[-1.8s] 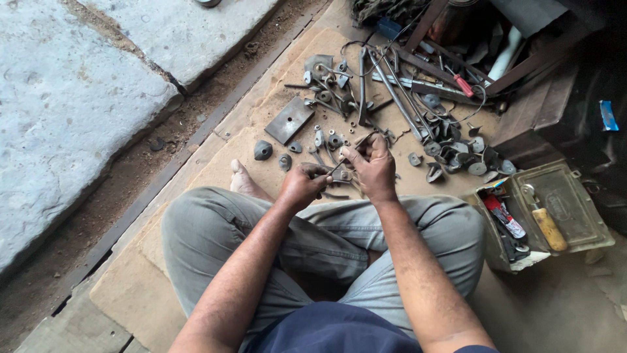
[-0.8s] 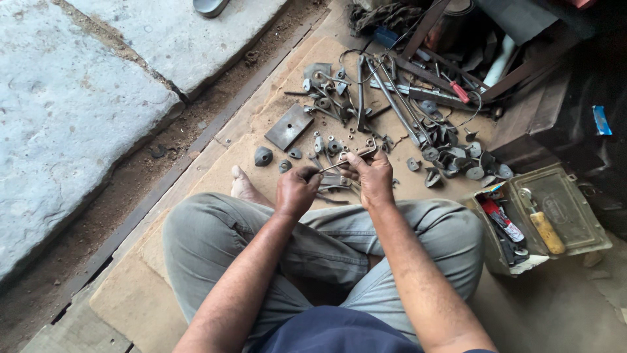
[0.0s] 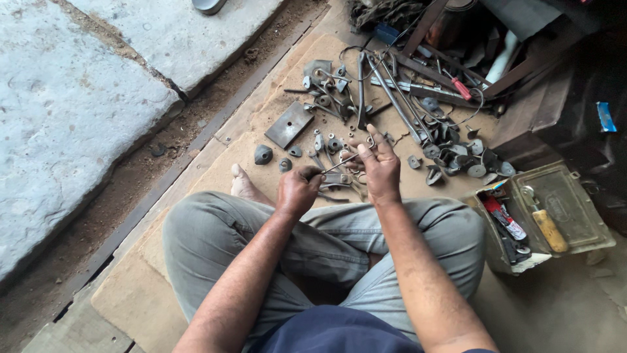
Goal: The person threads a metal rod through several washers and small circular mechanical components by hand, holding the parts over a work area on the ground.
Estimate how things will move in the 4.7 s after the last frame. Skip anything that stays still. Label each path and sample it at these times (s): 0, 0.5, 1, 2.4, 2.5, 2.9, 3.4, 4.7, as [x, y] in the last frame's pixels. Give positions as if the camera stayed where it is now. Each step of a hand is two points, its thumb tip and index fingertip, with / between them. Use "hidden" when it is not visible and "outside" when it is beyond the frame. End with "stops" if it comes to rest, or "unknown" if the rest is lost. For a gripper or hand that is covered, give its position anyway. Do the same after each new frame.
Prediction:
left hand: [322, 176]/[319, 171] [322, 177]/[319, 172] [322, 177]/[319, 173] [330, 184]/[329, 179] stops
right hand: [361, 146]/[368, 125] [363, 145]/[359, 137] [357, 148]/[354, 133] [384, 139]/[368, 140] [368, 141]/[364, 133] [371, 152]/[368, 125] [363, 154]/[356, 155] [359, 151]/[358, 148]

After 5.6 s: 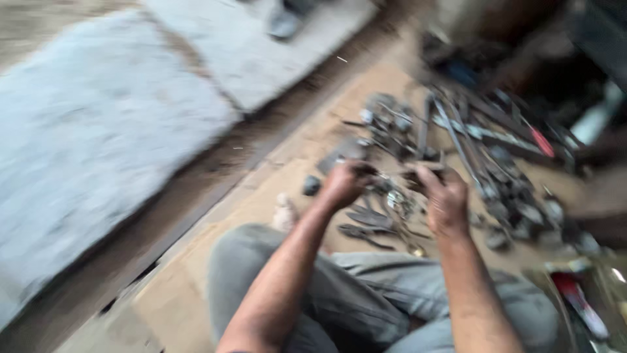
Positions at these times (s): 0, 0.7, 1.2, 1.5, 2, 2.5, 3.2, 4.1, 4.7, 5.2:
bent metal rod: [407, 173] [422, 160] [423, 160] [424, 165] [425, 162] [429, 165] [428, 166] [427, 166] [427, 167] [419, 162]
left hand: [375, 180]/[373, 172] [386, 167]/[387, 161] [387, 167]/[390, 168] [391, 172]/[394, 180] [392, 174]/[397, 186] [391, 176]/[397, 180] [391, 177]/[398, 182] [391, 175]/[397, 182] [389, 176]/[396, 182] [391, 174]/[388, 176]
right hand: [423, 170]/[419, 164] [437, 160]/[440, 146] [439, 158]/[446, 138] [446, 163]/[442, 158] [460, 153]/[450, 143] [441, 159]/[440, 157] [434, 159]/[451, 142] [435, 161]/[441, 157] [435, 161]/[433, 156] [454, 147]/[453, 128]

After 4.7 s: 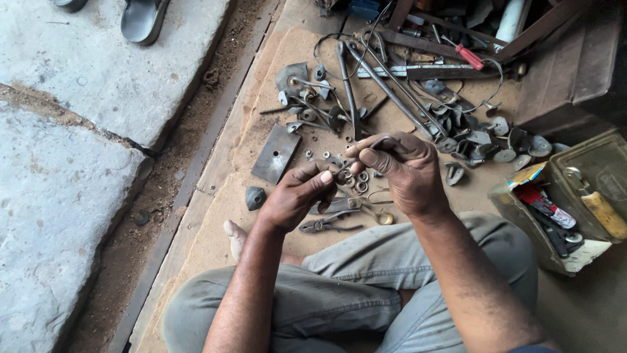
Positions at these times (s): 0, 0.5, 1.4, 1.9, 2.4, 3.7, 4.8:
bent metal rod: [362, 155] [351, 154] [349, 143] [346, 152] [339, 172] [338, 157] [337, 154]
small metal nut: hidden hidden hidden hidden [326, 179] [313, 168] [315, 166]
left hand: [328, 175]/[338, 176] [328, 171]/[328, 172] [317, 168]/[331, 165] [313, 179]/[328, 178] [315, 181]/[329, 181] [303, 173]/[317, 165] [306, 171]/[320, 164]
right hand: [365, 155]/[362, 149] [380, 135]/[371, 108] [417, 121]/[366, 119] [396, 128]/[370, 120] [346, 145]/[340, 135] [364, 155]/[361, 149] [347, 158]/[339, 147]

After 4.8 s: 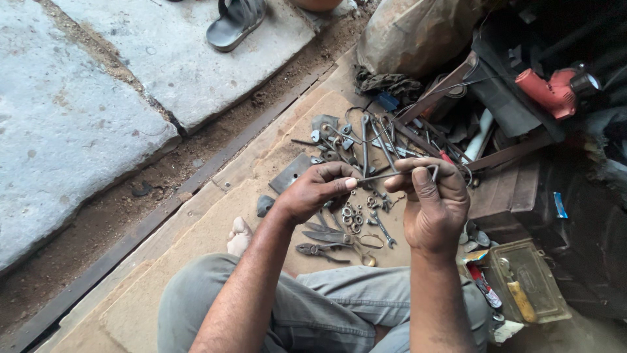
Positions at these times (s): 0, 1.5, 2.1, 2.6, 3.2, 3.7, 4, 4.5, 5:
bent metal rod: [398, 174] [400, 170] [404, 176] [419, 179] [380, 225] [373, 221] [370, 212] [386, 197] [362, 201]
small metal nut: [359, 182] [361, 187] [363, 194] [361, 192] [322, 187] [317, 192] [327, 202] stops
left hand: [355, 182]/[359, 184] [356, 184]/[364, 187] [359, 191]/[358, 200] [353, 188]/[359, 191] [322, 182]/[320, 191] [315, 188]/[316, 192] [324, 198]/[328, 190] [325, 206]/[326, 198] [330, 211]/[327, 206]
right hand: [423, 172]/[419, 163] [464, 163]/[434, 147] [456, 152]/[425, 145] [479, 159]/[440, 148] [376, 227]/[383, 227] [372, 222]/[371, 219] [378, 201]/[370, 200] [406, 185]/[397, 173] [394, 181]/[383, 173]

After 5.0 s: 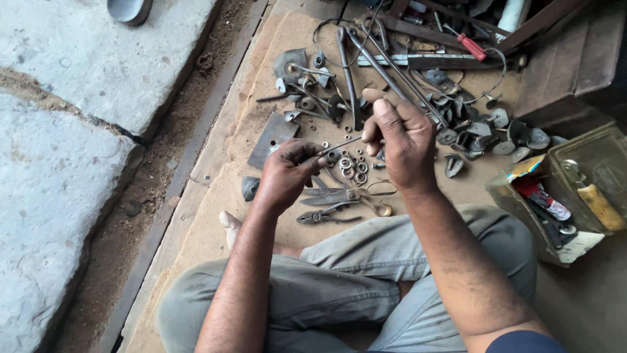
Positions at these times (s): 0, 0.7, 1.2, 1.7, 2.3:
bent metal rod: [355, 139] [346, 129] [347, 128] stops
right hand: [380, 105]/[366, 96] [357, 124]/[340, 113] [352, 128]/[340, 122] [350, 132]/[338, 120] [355, 126]/[343, 118]

